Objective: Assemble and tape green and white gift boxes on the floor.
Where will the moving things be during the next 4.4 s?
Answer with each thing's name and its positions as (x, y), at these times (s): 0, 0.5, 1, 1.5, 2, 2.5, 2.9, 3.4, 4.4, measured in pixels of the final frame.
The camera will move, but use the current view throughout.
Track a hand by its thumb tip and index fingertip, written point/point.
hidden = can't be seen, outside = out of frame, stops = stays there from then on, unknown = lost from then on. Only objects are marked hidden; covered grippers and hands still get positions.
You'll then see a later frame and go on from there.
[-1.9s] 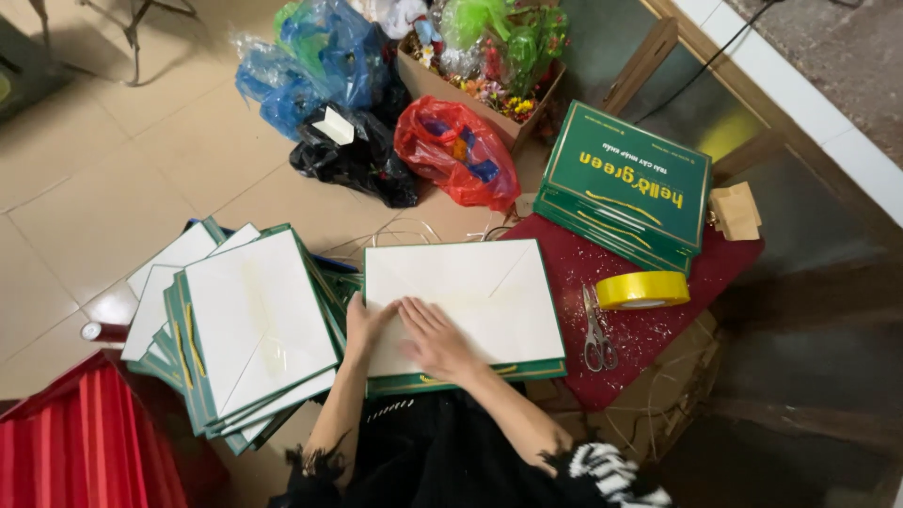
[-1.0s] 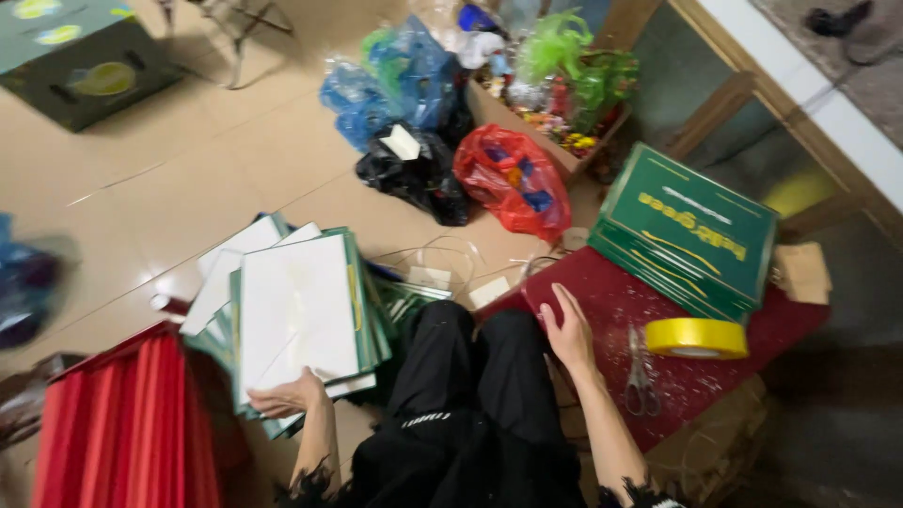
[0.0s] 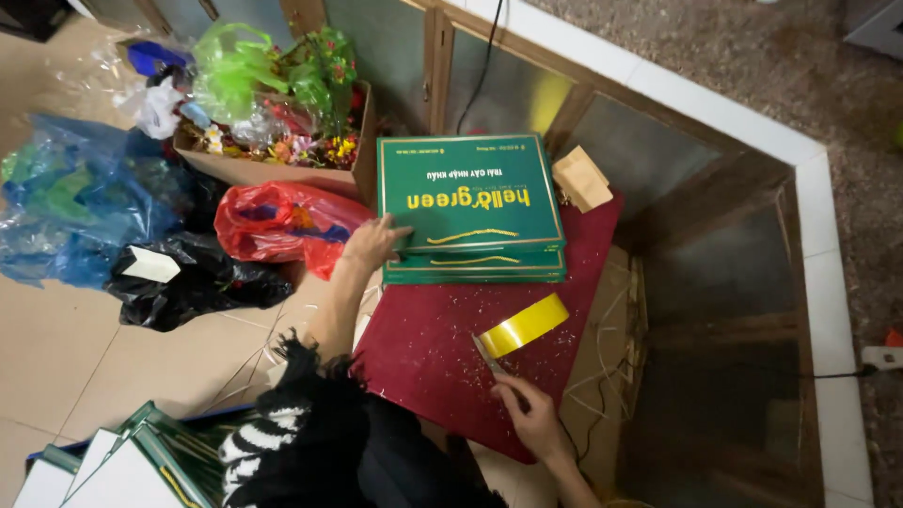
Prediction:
green and white flat gift box: (468, 192) (478, 192) (288, 322) (363, 454) (338, 465) stops
yellow roll of tape: (523, 326) (523, 326) (523, 326) (523, 326) (523, 326) (551, 314) (549, 306) (594, 309) (543, 288)
metal scissors: (495, 370) (495, 370) (495, 370) (495, 370) (506, 379) (507, 399) (572, 352) (578, 334) (539, 417)
left hand: (394, 259)/(411, 224) (391, 234)/(402, 220) (86, 413)/(110, 392) (235, 429)/(238, 429) (460, 350)/(456, 323) (511, 336)/(509, 336) (512, 329)/(508, 322) (340, 418)/(337, 406) (331, 416)/(312, 385)
right hand: (501, 394)/(496, 377) (505, 388)/(500, 373) (525, 401)/(531, 363) (461, 495)/(469, 503) (515, 403)/(514, 375) (521, 431)/(511, 393) (569, 373)/(572, 351) (573, 334)/(574, 326) (557, 426)/(522, 424)

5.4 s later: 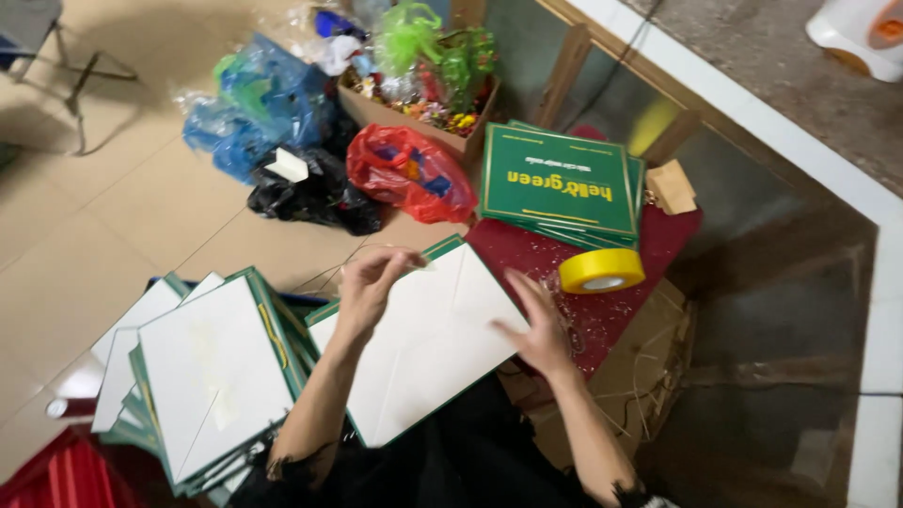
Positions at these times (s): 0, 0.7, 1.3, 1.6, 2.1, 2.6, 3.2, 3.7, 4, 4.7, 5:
green and white flat gift box: (420, 339) (420, 339) (420, 339) (420, 339) (414, 297) (278, 289) (210, 373) (197, 372) (205, 361) stops
green and white flat gift box: (559, 183) (559, 183) (559, 183) (559, 183) (559, 183) (559, 183) (559, 183) (550, 177) (553, 175) (437, 209) (398, 353)
strip of clear tape: (444, 279) (406, 309) (410, 331) (407, 331) (423, 295) (282, 291) (211, 373) stops
left hand: (409, 255)/(418, 251) (344, 320)/(326, 311) (357, 360)/(334, 351) (358, 365)/(337, 351) (365, 315)/(337, 306) (242, 354)/(215, 373) (234, 437)/(221, 465) (291, 345)/(279, 358) (293, 342)/(284, 358) (300, 286)/(266, 268) (340, 345)/(316, 340)
right hand: (488, 319)/(505, 272) (487, 306)/(479, 298) (466, 306)/(468, 300) (463, 303)/(470, 300) (379, 348)/(369, 320) (481, 283)/(490, 259) (444, 263)/(451, 236) (473, 207)/(510, 195) (488, 204)/(498, 210) (562, 263)/(567, 253) (530, 344)/(520, 335)

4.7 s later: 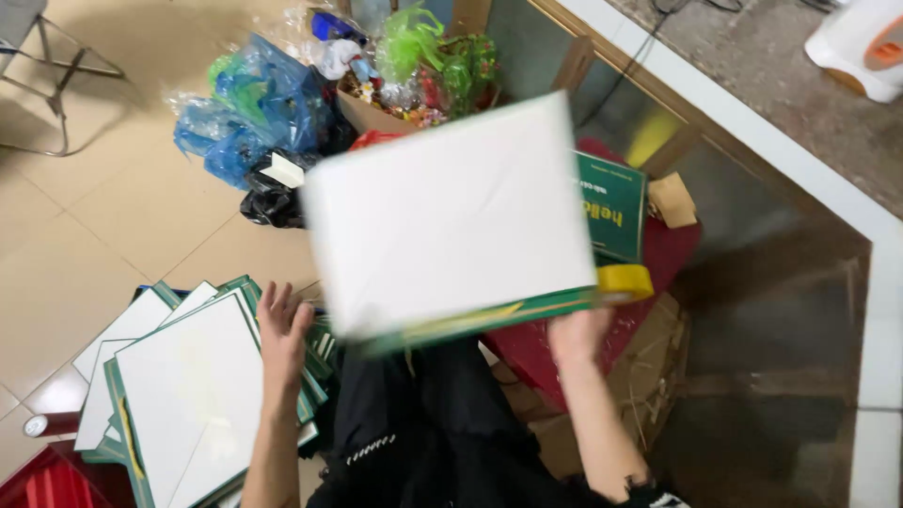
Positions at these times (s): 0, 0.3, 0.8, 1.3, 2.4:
green and white flat gift box: (451, 226) (407, 374) (444, 360) stops
yellow roll of tape: (624, 284) (624, 284) (624, 284) (602, 290) (668, 284)
metal scissors: (561, 335) (561, 335) (561, 344) (577, 344) (640, 324)
left hand: (308, 306)/(271, 285) (344, 363)/(318, 356) (478, 310)/(474, 278) (550, 306)/(554, 289) (455, 287)/(445, 306)
right hand: (578, 286)/(583, 275) (536, 363)/(526, 353) (556, 369)/(557, 341) (574, 381)/(571, 352) (629, 329)/(632, 321)

